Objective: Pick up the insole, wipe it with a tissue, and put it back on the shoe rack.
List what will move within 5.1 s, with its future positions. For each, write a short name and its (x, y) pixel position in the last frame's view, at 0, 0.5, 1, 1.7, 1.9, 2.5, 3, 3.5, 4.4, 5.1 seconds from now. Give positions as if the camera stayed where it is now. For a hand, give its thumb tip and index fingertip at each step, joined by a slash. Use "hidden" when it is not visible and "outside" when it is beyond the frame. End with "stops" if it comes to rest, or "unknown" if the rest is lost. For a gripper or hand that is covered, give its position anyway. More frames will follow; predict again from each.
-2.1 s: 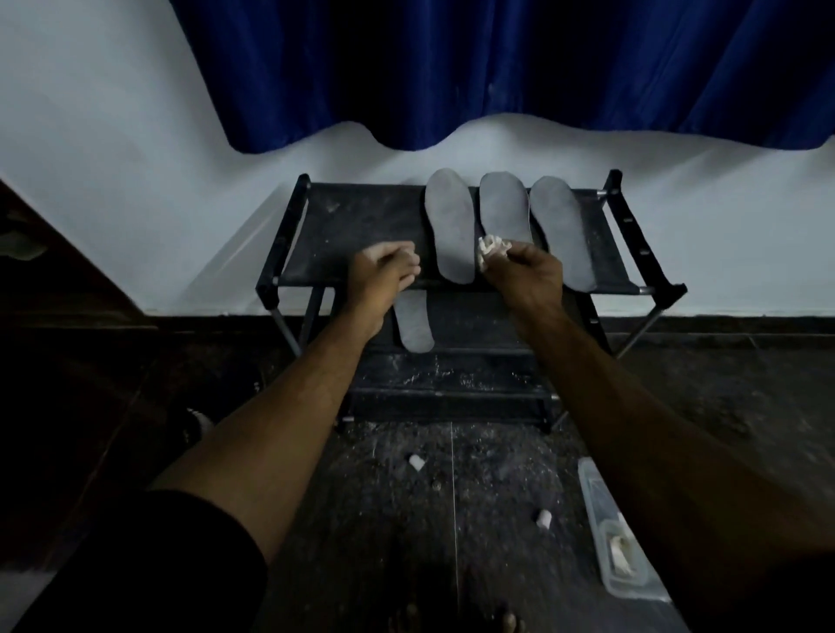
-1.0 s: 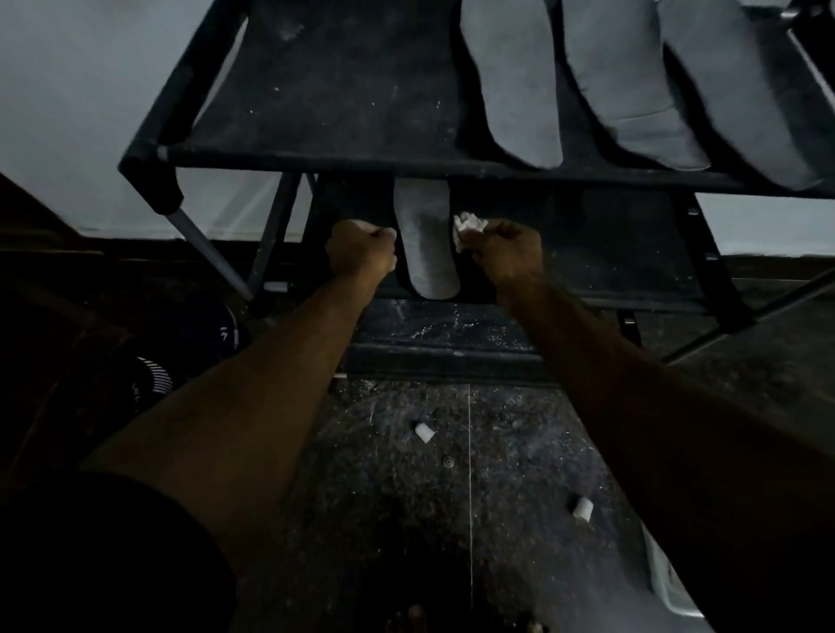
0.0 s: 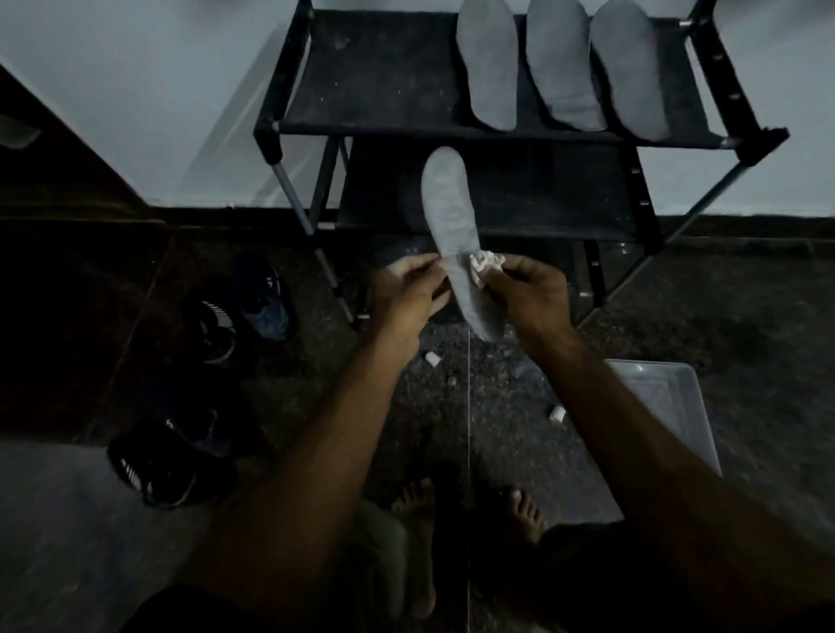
gray shoe insole: (458, 241) (461, 281) (430, 317) (482, 349) (479, 347) (487, 354) (482, 355) (472, 356) stops
crumpled white tissue: (485, 265) (497, 298) (474, 329) (477, 247) (455, 263) (514, 231) (474, 245) (466, 251) (442, 278) (447, 268)
left hand: (445, 265)/(444, 261) (424, 247)/(454, 257) (353, 240)/(418, 235) (469, 243)/(494, 255) (448, 242)/(480, 263) (461, 248)/(504, 262) (456, 250)/(501, 261) (447, 244)/(505, 262) (422, 240)/(480, 249) (428, 240)/(478, 261)
right hand: (480, 270)/(479, 269) (496, 302)/(490, 291) (478, 336)/(465, 323) (483, 240)/(484, 241) (462, 260)/(460, 264) (520, 225)/(521, 221) (480, 246)/(476, 243) (473, 251)/(469, 242) (450, 278)/(440, 275) (453, 269)/(447, 269)

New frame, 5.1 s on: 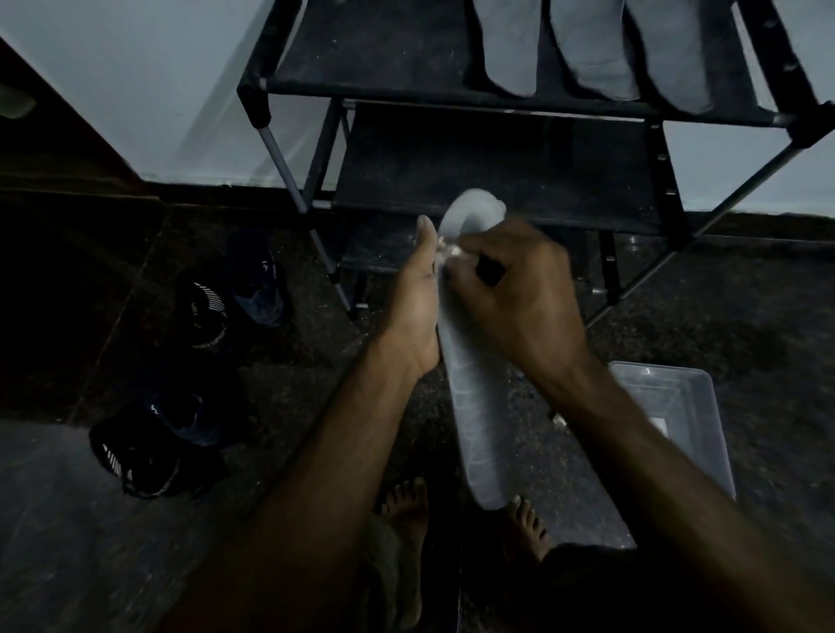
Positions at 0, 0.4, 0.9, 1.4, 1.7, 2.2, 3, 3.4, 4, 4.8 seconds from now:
gray shoe insole: (475, 350) (477, 346) (474, 345) (489, 350) (479, 350) (495, 355) (495, 353) (491, 351) (472, 332) (459, 308)
crumpled white tissue: (449, 251) (467, 241) (457, 242) (518, 210) (470, 232) (517, 210) (528, 208) (517, 218) (527, 209) (492, 241)
left hand: (429, 218)/(485, 245) (434, 222)/(493, 245) (431, 216)/(493, 243) (464, 222)/(515, 253) (451, 225)/(495, 246) (470, 218)/(524, 263) (461, 219)/(518, 256) (447, 218)/(505, 252) (432, 210)/(483, 228) (413, 209)/(475, 209)
right hand: (456, 251)/(450, 251) (472, 236)/(469, 252) (465, 243)/(460, 252) (520, 209)/(516, 214) (477, 230)/(472, 233) (527, 212)/(522, 205) (539, 207)/(535, 207) (524, 211)/(521, 212) (526, 207)/(516, 212) (488, 235)/(486, 229)

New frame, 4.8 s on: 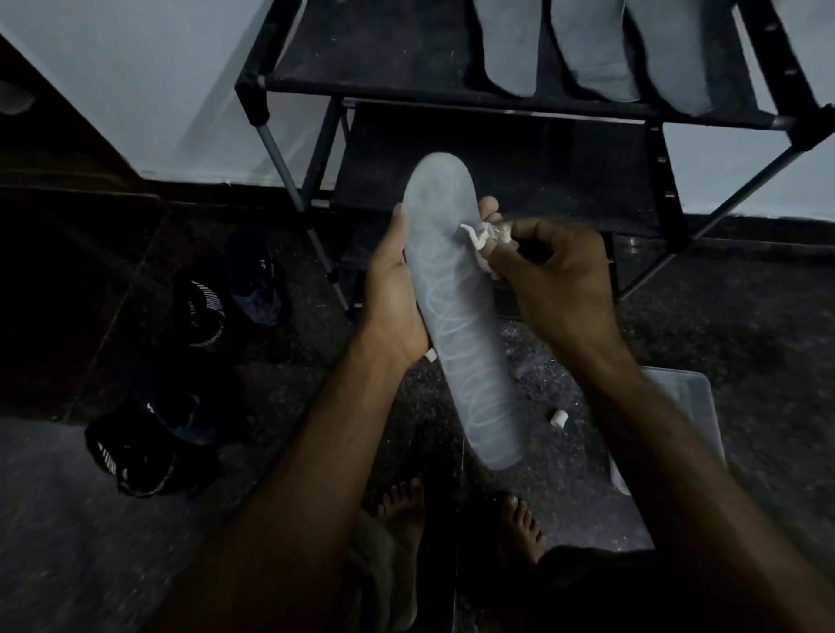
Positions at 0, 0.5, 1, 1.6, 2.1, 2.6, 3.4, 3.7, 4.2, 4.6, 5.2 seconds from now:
gray shoe insole: (457, 308) (473, 337) (467, 343) (483, 349) (481, 360) (473, 362) (474, 355) (461, 347) (468, 342) (471, 333) (463, 324)
crumpled white tissue: (491, 241) (476, 253) (479, 276) (527, 223) (520, 227) (510, 234) (509, 231) (450, 272) (469, 252) (467, 250) (448, 254)
left hand: (411, 208)/(473, 208) (452, 224)/(493, 245) (452, 229)/(494, 254) (471, 230)/(513, 249) (477, 241)/(517, 260) (478, 245)/(521, 265) (465, 240)/(510, 255) (441, 230)/(485, 256) (438, 228)/(484, 250) (430, 228)/(481, 247) (428, 224)/(484, 242)
right hand: (486, 235)/(484, 229) (482, 241)/(478, 257) (479, 270)/(471, 274) (532, 212)/(525, 220) (527, 220)/(525, 232) (509, 230)/(504, 235) (511, 226)/(510, 234) (454, 264)/(449, 265) (470, 245)/(472, 249) (470, 243)/(474, 249) (455, 253)/(451, 252)

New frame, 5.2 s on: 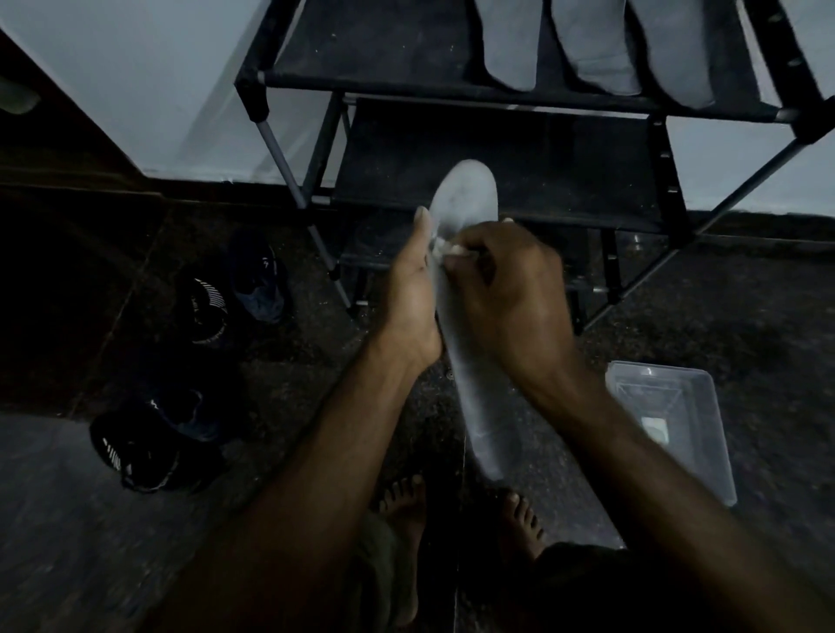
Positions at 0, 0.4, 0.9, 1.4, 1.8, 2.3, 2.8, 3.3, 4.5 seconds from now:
gray shoe insole: (462, 320) (478, 326) (473, 330) (480, 339) (480, 341) (483, 350) (474, 346) (477, 351) (453, 279)
crumpled white tissue: (446, 249) (474, 237) (459, 235) (516, 207) (519, 208) (516, 210) (473, 223) (509, 218) (447, 248)
left hand: (427, 219)/(484, 237) (435, 218)/(480, 233) (440, 212)/(485, 241) (456, 224)/(499, 245) (464, 221)/(497, 245) (473, 230)/(519, 255) (462, 226)/(507, 243) (465, 231)/(498, 251) (421, 219)/(481, 232)
right hand: (454, 248)/(450, 247) (478, 228)/(474, 238) (468, 235)/(464, 233) (522, 205)/(517, 200) (528, 209)/(526, 207) (524, 209)/(519, 207) (486, 225)/(480, 221) (519, 213)/(507, 211) (456, 241)/(452, 246)

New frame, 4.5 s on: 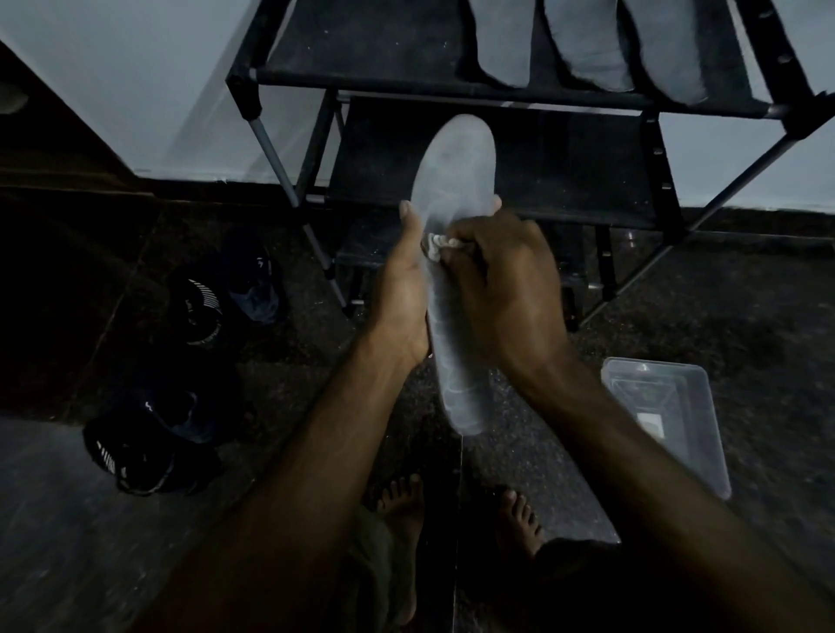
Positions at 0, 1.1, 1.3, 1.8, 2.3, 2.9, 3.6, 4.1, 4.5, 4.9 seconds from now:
gray shoe insole: (449, 277) (446, 265) (445, 269) (451, 281) (459, 287) (463, 293) (456, 304) (458, 309) (482, 317) (475, 312)
crumpled white tissue: (442, 245) (450, 245) (451, 243) (448, 245) (454, 240) (464, 236) (447, 249) (459, 241) (505, 216) (500, 217)
left hand: (416, 216)/(476, 229) (396, 200)/(457, 218) (447, 181)/(484, 228) (412, 215)/(464, 221) (431, 216)/(475, 231) (431, 216)/(487, 231) (429, 222)/(480, 240) (439, 225)/(485, 239) (462, 232)/(509, 254) (450, 227)/(504, 247)
right hand: (451, 238)/(447, 243) (460, 248)/(458, 248) (470, 249)/(463, 239) (462, 239)/(454, 242) (464, 234)/(459, 239) (471, 229)/(469, 241) (453, 245)/(455, 266) (466, 241)/(459, 237) (508, 214)/(507, 215) (507, 211)/(504, 221)

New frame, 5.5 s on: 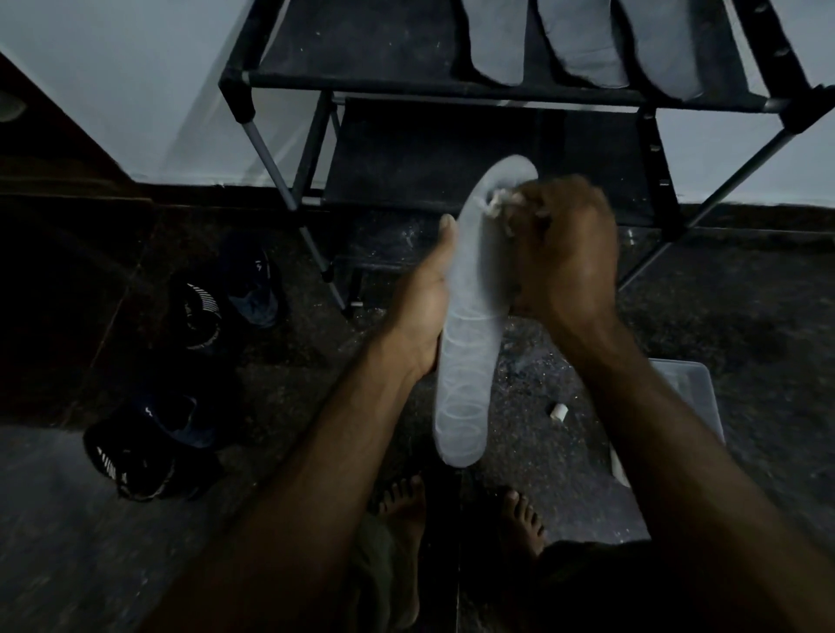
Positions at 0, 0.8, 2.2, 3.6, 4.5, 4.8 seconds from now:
gray shoe insole: (478, 308) (438, 266) (427, 241) (430, 246) (432, 254) (436, 253)
crumpled white tissue: (504, 204) (483, 218) (429, 258) (418, 277) (416, 267) (417, 274)
left hand: (452, 221)/(500, 240) (380, 200)/(438, 207) (372, 199)/(465, 201) (379, 205)/(464, 213) (385, 209)/(461, 219) (390, 217)/(464, 228)
right hand: (518, 203)/(513, 200) (484, 222)/(480, 216) (434, 253)/(434, 262) (418, 281)/(414, 279) (420, 270)/(421, 289) (426, 276)/(421, 278)

